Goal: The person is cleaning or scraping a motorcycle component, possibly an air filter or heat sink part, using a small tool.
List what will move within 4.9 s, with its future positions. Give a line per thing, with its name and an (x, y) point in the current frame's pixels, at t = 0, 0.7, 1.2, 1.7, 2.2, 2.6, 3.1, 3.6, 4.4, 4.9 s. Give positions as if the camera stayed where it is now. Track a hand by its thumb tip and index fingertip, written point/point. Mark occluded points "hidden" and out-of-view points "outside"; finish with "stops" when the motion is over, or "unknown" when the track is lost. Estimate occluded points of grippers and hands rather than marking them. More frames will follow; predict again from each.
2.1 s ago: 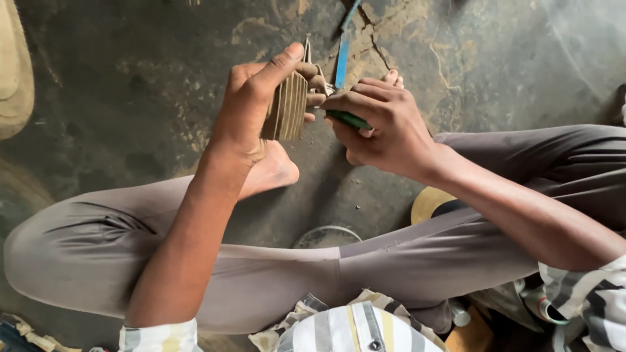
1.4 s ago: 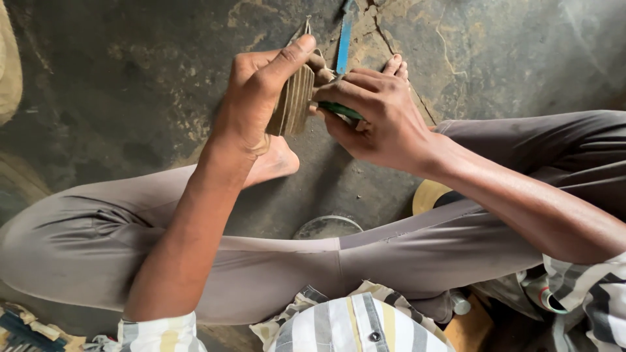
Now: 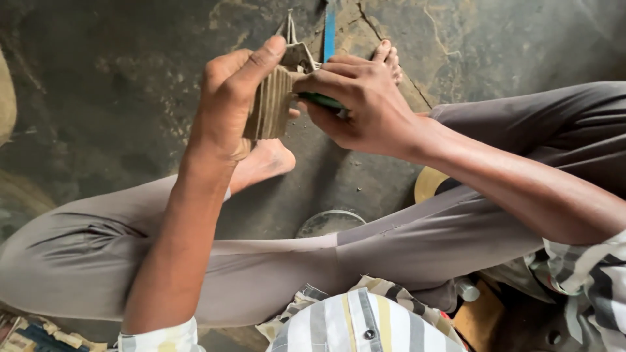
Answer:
finned metal motorcycle part: (270, 104) (272, 103) (257, 90) (274, 102) (276, 104) (277, 100) (276, 100) (262, 96) (262, 96) (270, 104)
green-handled screwdriver: (319, 100) (318, 101) (318, 137) (318, 120) (320, 105) (320, 105) (317, 115) (321, 127) (309, 136) (313, 145)
left hand: (272, 42)/(286, 75) (273, 41)/(290, 70) (256, 28)/(275, 63) (279, 41)/(281, 77) (286, 43)/(280, 83) (283, 40)/(276, 82) (278, 42)/(276, 81) (256, 32)/(264, 70) (253, 33)/(266, 67) (261, 44)/(277, 73)
right hand: (311, 106)/(300, 92) (304, 108)/(300, 96) (315, 136)/(306, 122) (303, 121)/(297, 108) (311, 111)/(301, 97) (309, 110)/(300, 99) (311, 116)/(299, 101) (307, 126)/(301, 111) (298, 138)/(295, 122) (298, 138)/(302, 123)

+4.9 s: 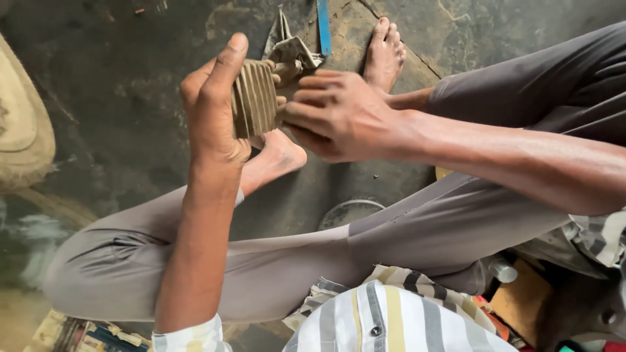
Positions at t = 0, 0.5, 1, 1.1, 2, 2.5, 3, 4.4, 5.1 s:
finned metal motorcycle part: (254, 98) (263, 98) (272, 105) (272, 106) (282, 117) (285, 113) (287, 118) (278, 122) (283, 124)
green-handled screwdriver: (305, 131) (313, 120) (317, 106) (315, 107) (327, 99) (322, 105) (353, 61) (338, 104) (334, 106)
left hand: (233, 40)/(257, 66) (241, 40)/(264, 62) (257, 57)/(250, 91) (260, 59)/(249, 92) (275, 73)/(261, 101) (274, 68)/(265, 99) (280, 77)/(271, 99) (280, 81)/(271, 100) (286, 86)/(276, 103)
right hand: (290, 126)/(290, 111) (295, 119)/(295, 104) (303, 107)/(300, 87) (303, 106)/(302, 88) (307, 99)/(312, 82) (310, 103)/(314, 88) (334, 62)/(335, 45) (325, 107)/(318, 88) (322, 114)/(314, 90)

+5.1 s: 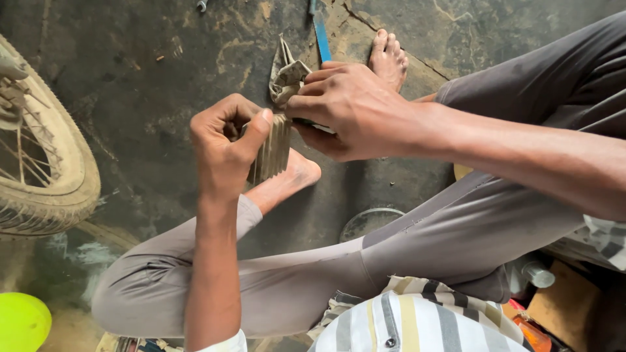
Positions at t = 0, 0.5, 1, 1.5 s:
finned metal motorcycle part: (270, 149) (268, 148) (260, 153) (252, 162)
green-handled screwdriver: (313, 125) (316, 105) (303, 126) (308, 128)
left hand: (266, 114)/(261, 131) (261, 113)/(252, 131) (259, 117)/(249, 134) (269, 134)/(252, 145)
right hand: (304, 134)/(291, 114) (298, 112)/(292, 101) (289, 134)/(281, 118) (299, 138)/(281, 130)

